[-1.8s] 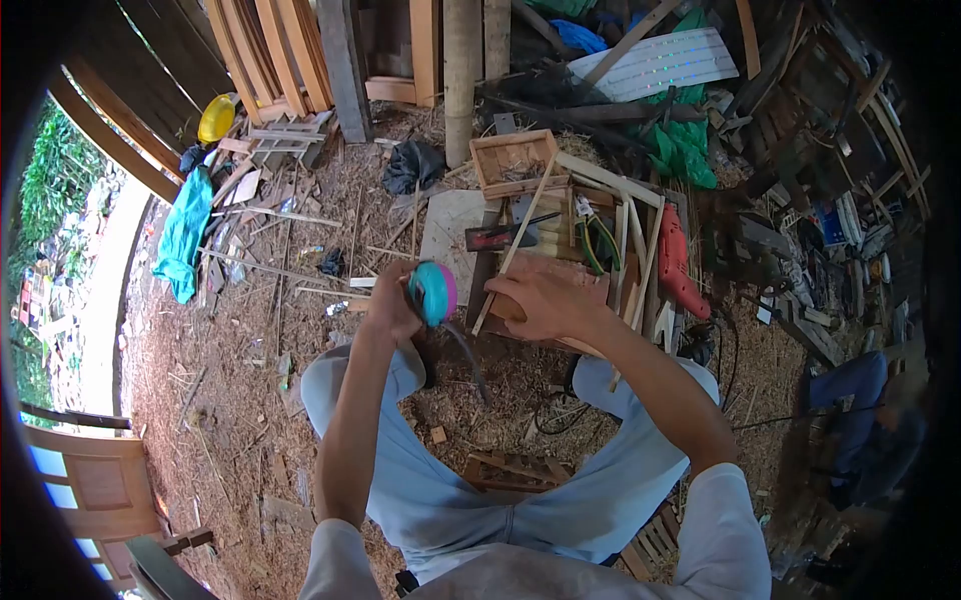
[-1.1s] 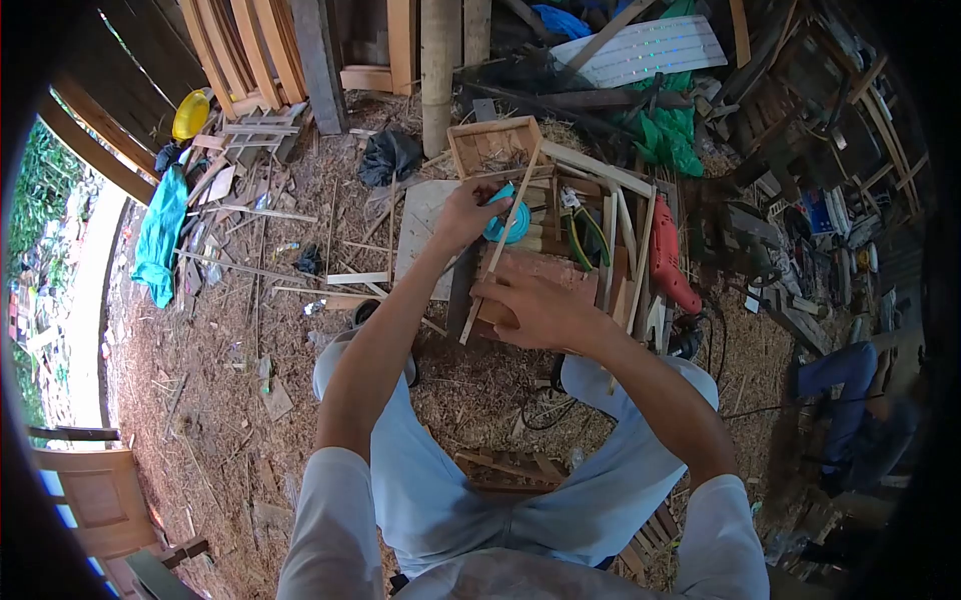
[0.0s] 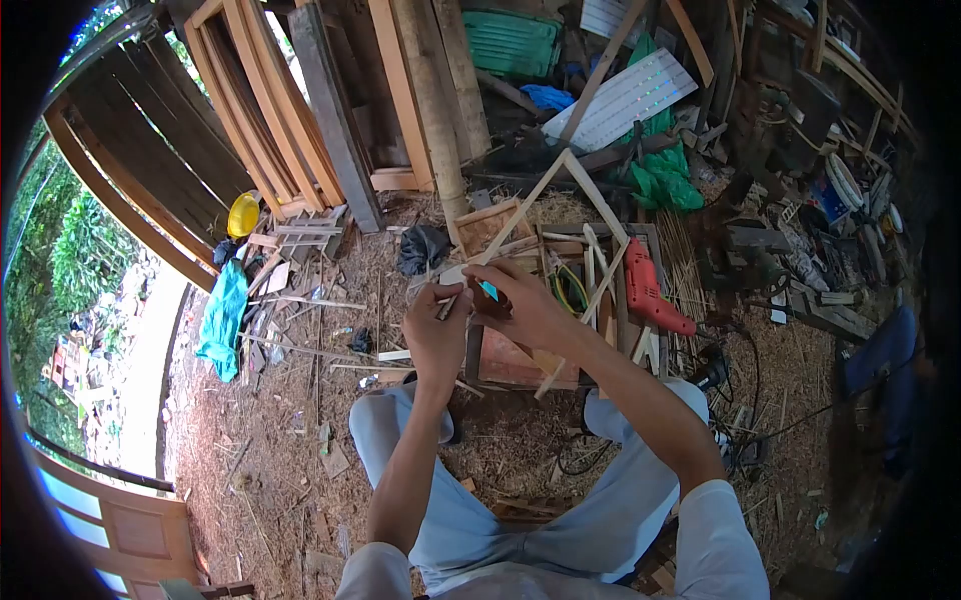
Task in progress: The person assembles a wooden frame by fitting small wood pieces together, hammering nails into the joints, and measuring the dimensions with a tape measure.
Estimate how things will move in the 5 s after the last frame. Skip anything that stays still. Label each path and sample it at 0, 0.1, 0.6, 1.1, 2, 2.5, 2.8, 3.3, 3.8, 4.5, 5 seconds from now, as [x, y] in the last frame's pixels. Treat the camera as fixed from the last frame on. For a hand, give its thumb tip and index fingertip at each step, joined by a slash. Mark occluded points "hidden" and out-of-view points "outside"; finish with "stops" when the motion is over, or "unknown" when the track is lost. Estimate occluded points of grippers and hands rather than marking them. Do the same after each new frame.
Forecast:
turquoise and pink tape measure: [490, 291] [490, 291] [490, 291] [490, 291] [490, 291] [490, 291] [489, 279] [527, 288] stops
rectangular wooden frame: [550, 265] [558, 259] [576, 263] [587, 269] [551, 250] [439, 197] [436, 202] [462, 206] [450, 203] [402, 187] [383, 196]
wooden-handled hammer: [622, 288] [622, 288] [622, 288] [622, 288] [622, 288] [622, 288] [622, 288] [622, 288] [619, 283] [529, 233] [506, 231]
left hand: [464, 290]/[458, 288] [470, 281]/[463, 279] [487, 297]/[480, 292] [505, 313]/[491, 306] [453, 292]/[444, 301] [341, 277]/[339, 287] [350, 274]/[349, 285] [371, 272]/[370, 282] [363, 272]/[363, 279] [330, 260]/[328, 267] [313, 269]/[313, 275]
right hand: [478, 316]/[468, 268] [480, 314]/[472, 262] [517, 292]/[511, 254] [522, 297]/[506, 276] [619, 242]/[610, 229] [574, 276]/[580, 267] [485, 297]/[501, 255] [602, 256]/[611, 236] [614, 260]/[622, 255] [526, 235]/[542, 235] [504, 233]/[510, 227]

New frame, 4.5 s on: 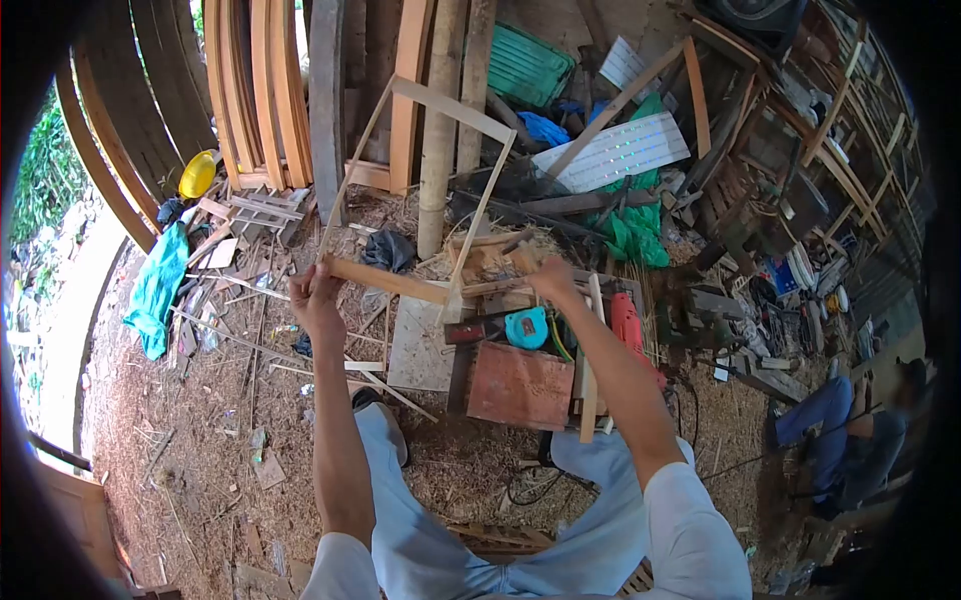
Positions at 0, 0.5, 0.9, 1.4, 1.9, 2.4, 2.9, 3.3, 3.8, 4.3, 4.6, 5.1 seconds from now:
rectangular wooden frame: [422, 195] [396, 199] [408, 200] [434, 206] [543, 302] [569, 343] [560, 349] [561, 348] [562, 345] [565, 337] stops
wooden-handled hammer: [547, 276] [519, 267] [516, 266] [546, 261] [703, 290] [529, 365] [502, 369] [501, 372] [499, 372] [503, 367] [513, 360] [518, 357]
left hand: [320, 260]/[316, 268] [297, 267]/[294, 272] [302, 266]/[299, 272] [323, 260]/[318, 271] [420, 309]/[403, 315] [471, 357]/[458, 360] [468, 358]/[453, 356] [469, 357]/[453, 355] [470, 355]/[452, 354] [469, 349]/[460, 342] stops
right hand: [526, 271]/[541, 275] [500, 264]/[506, 259] [504, 264]/[508, 264] [532, 248]/[544, 252] [677, 250]/[670, 269] [494, 348]/[508, 337] [469, 344]/[483, 326] [471, 342]/[476, 326] [466, 340]/[476, 324] [468, 345]/[480, 335] [484, 335]/[492, 326] [490, 344]/[498, 326]

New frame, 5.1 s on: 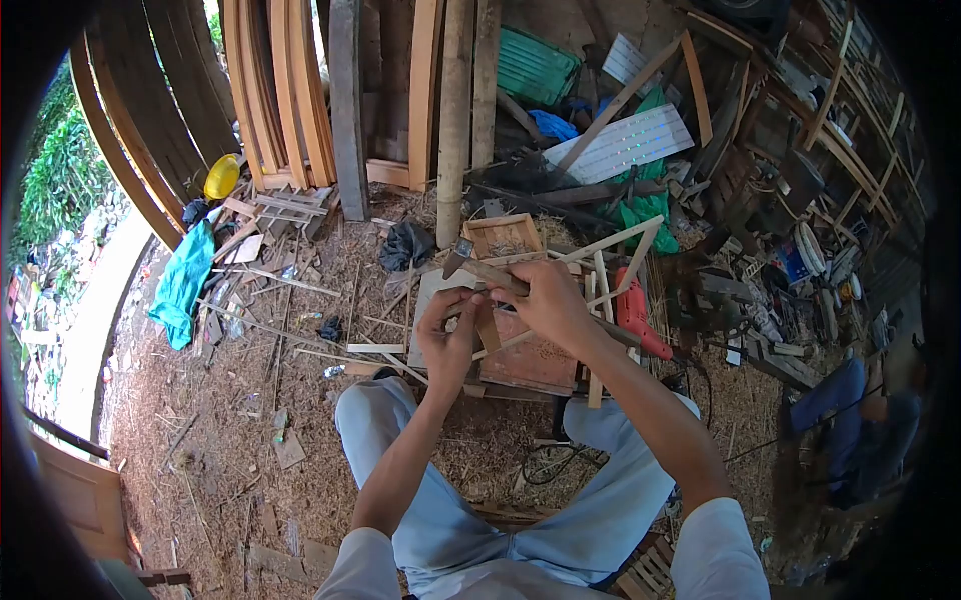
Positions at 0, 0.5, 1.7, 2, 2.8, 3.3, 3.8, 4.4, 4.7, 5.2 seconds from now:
wooden-handled hammer: [514, 283] [514, 284] [535, 300] [538, 302] [537, 315] [533, 315] [535, 312] [538, 318] stops
left hand: [474, 296]/[471, 291] [474, 297]/[471, 293] [481, 304]/[478, 300] [479, 304]/[476, 299] [484, 306]/[478, 302] stops
right hand: [495, 292]/[503, 278] [495, 293]/[501, 281] [540, 315]/[534, 283] [544, 320]/[536, 286] [547, 326]/[539, 291] [547, 328]/[534, 291] [547, 326]/[537, 288] [552, 331]/[546, 296] stops

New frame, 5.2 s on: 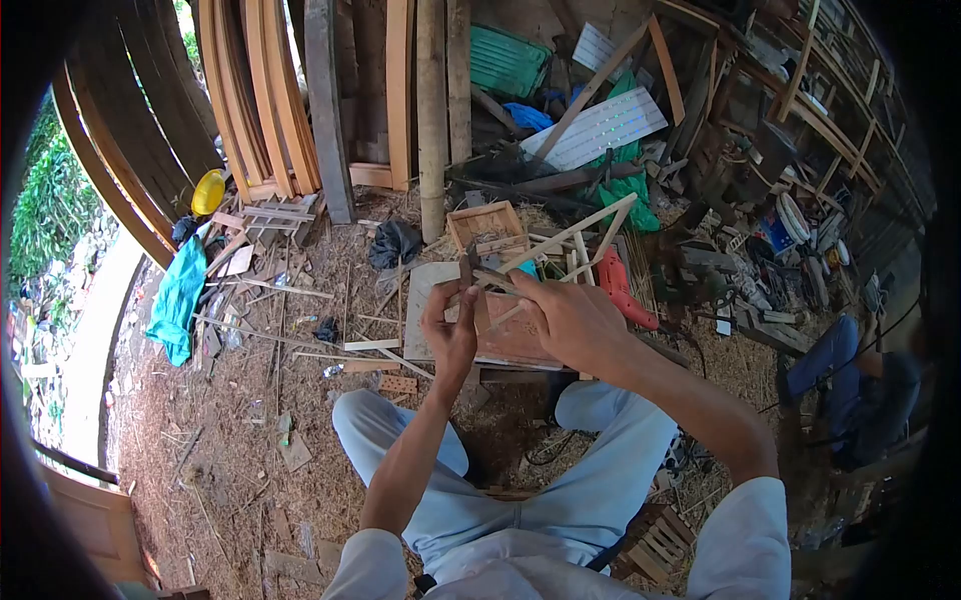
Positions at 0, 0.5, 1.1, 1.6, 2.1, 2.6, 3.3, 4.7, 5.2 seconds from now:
wooden-handled hammer: [517, 289] [519, 291] [516, 277] [516, 271] [520, 289] [521, 291] [520, 289] [569, 287] [502, 256]
left hand: [475, 285]/[468, 283] [475, 287]/[468, 285] [473, 284]/[467, 283] [474, 285]/[469, 282] [474, 284]/[466, 283] [474, 286]/[467, 283] [474, 287]/[468, 286] [461, 283]/[448, 273] [466, 291]/[456, 291]
right hand: [530, 301]/[521, 270] [530, 303]/[520, 271] [529, 300]/[518, 267] [526, 297]/[518, 261] [528, 300]/[519, 269] [531, 305]/[522, 269] [531, 299]/[521, 263] [541, 279]/[550, 279] [496, 262]/[506, 254]

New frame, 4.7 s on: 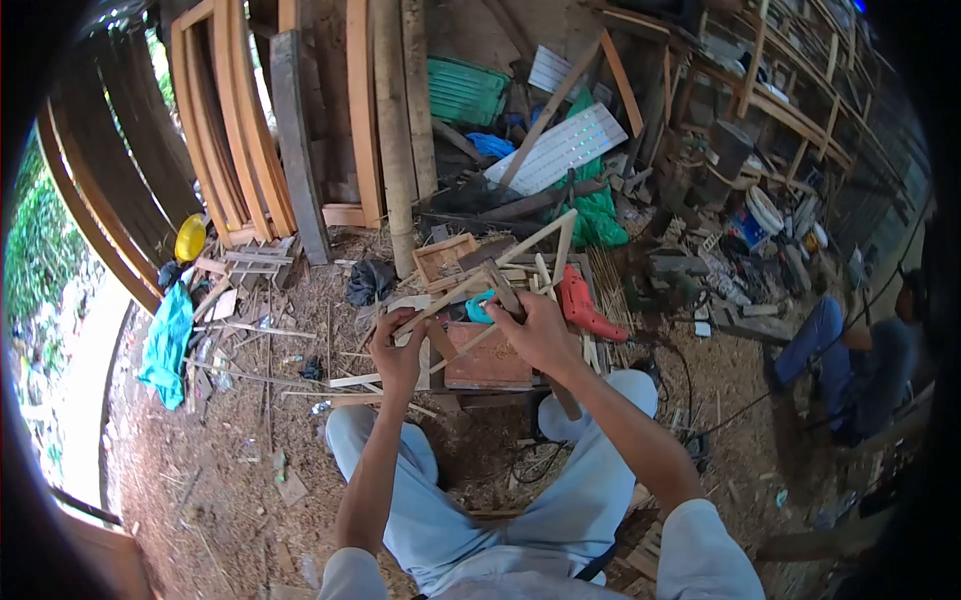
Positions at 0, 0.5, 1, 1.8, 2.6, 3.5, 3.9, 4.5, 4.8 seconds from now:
rectangular wooden frame: [503, 292] [508, 292] [492, 287] [504, 289] [486, 283] [498, 281] stops
wooden-handled hammer: [518, 312] [454, 290] [457, 290] [463, 289] [455, 298] [469, 286] stops
left hand: [421, 317]/[409, 309] [428, 324]/[418, 324] [425, 324]/[418, 313] [426, 313]/[427, 304] [428, 325]/[424, 329] [437, 313]/[433, 315] [442, 312]/[434, 315] stops
right hand: [490, 308]/[501, 306] [448, 295]/[458, 287] [440, 295]/[459, 299] [444, 290]/[456, 290] [432, 302]/[444, 295] [442, 292]/[457, 283] [447, 293]/[463, 287] [446, 288]/[458, 280] [454, 291]/[464, 283]

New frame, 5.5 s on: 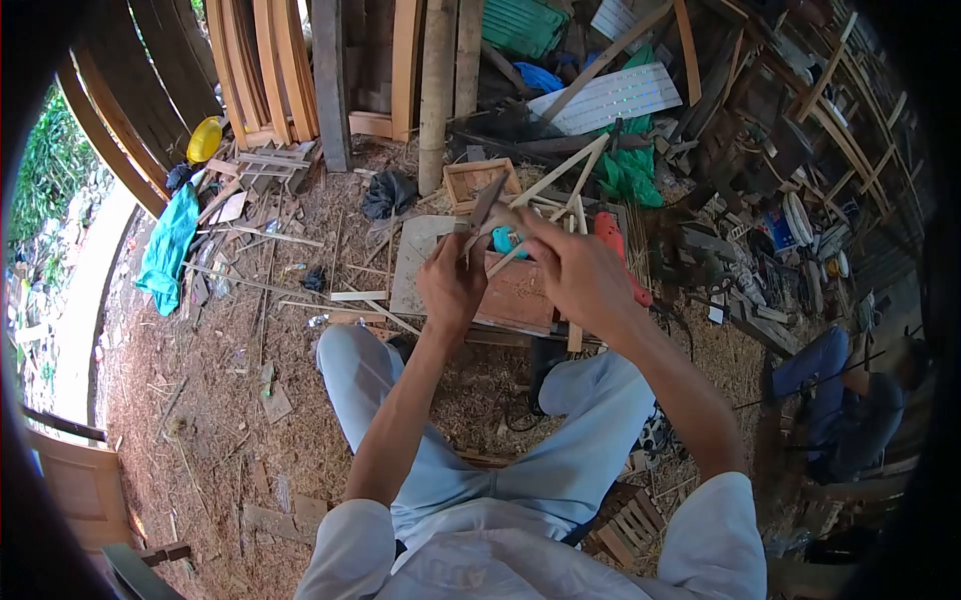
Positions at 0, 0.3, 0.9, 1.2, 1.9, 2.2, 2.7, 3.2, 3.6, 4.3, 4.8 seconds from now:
wooden-handled hammer: [529, 237] [561, 236] [548, 254] [546, 228] [536, 224] [531, 220] [525, 238] [526, 247] [526, 241] [530, 225] [532, 240]
right hand: [533, 243]/[529, 212] [542, 229]/[537, 213] [531, 234]/[524, 224] [536, 223]/[532, 196] [535, 236]/[527, 205] [533, 235]/[523, 188] [531, 256]/[517, 214] [528, 251]/[520, 205] [526, 248]/[517, 203] [531, 249]/[519, 199] [534, 251]/[520, 209]

